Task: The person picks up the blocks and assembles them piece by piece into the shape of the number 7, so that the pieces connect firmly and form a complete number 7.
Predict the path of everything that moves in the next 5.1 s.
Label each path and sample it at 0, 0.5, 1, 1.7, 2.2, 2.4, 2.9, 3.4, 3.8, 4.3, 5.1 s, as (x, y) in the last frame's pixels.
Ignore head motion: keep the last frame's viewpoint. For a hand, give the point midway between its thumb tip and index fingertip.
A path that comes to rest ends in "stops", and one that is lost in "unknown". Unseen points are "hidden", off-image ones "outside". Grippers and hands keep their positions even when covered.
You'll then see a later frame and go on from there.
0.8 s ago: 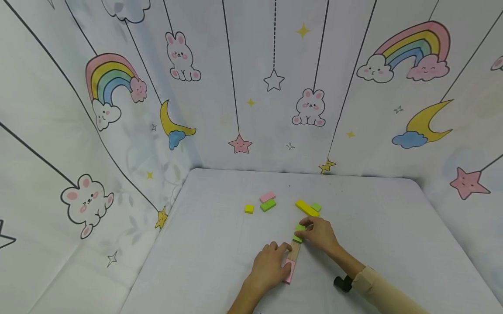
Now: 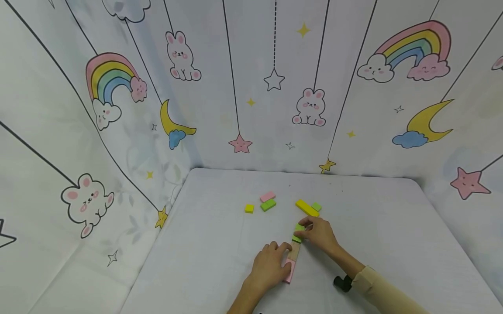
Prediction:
right hand: (299, 231) (299, 231) (299, 232) (300, 232) (300, 232) (300, 232) (303, 226) (309, 215) (309, 211) stops

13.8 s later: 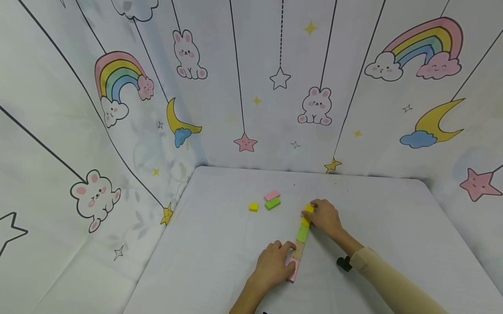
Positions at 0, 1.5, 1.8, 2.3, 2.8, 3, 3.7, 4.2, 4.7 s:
small green square block: hidden (323, 205) (323, 205) (323, 204) (321, 203) (320, 202) (316, 201) stops
right hand: (309, 209) (324, 205) (325, 206) (324, 205) (323, 203) (322, 202) (320, 201) stops

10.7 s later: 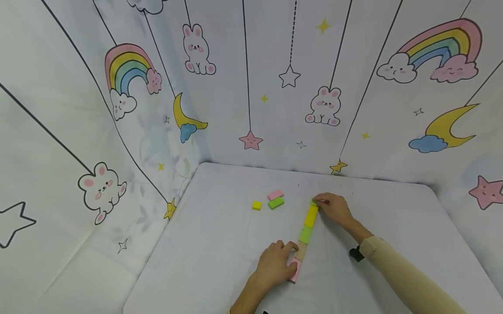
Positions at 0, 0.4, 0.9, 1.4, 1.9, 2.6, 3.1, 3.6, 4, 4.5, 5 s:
left hand: (298, 258) (298, 258) (298, 258) (298, 258) (298, 259) (298, 259) (299, 259) (299, 253) (288, 237) (278, 214) (275, 209)
right hand: (318, 202) (320, 201) (316, 201) (314, 214) (310, 232) (309, 238) stops

